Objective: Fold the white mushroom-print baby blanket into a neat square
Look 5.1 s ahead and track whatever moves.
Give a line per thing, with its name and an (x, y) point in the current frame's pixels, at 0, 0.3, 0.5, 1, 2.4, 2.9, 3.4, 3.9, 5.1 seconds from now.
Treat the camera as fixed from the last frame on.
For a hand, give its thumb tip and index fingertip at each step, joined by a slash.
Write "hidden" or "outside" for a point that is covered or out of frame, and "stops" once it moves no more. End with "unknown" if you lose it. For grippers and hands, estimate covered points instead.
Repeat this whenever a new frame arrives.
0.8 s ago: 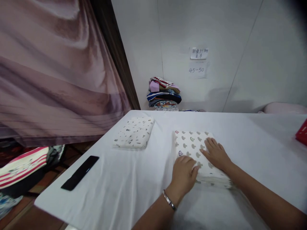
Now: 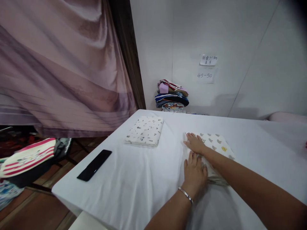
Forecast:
white mushroom-print baby blanket: (210, 155) (210, 155) (210, 155) (210, 155) (213, 154) (212, 155) (224, 161) stops
left hand: (205, 168)/(201, 156) (204, 167)/(200, 156) (204, 167)/(200, 156) (204, 169)/(201, 156) (207, 167)/(204, 160) (192, 160)/(187, 149) (213, 174)/(208, 164) (211, 173)/(208, 164) (208, 170)/(211, 174)
right hand: (185, 141)/(186, 134) (185, 142)/(186, 135) (184, 142)/(185, 135) (212, 143)/(213, 138) (237, 166)/(238, 160) (237, 167)/(242, 162) (254, 162)/(254, 157) (217, 164)/(214, 155) (215, 173)/(212, 170)

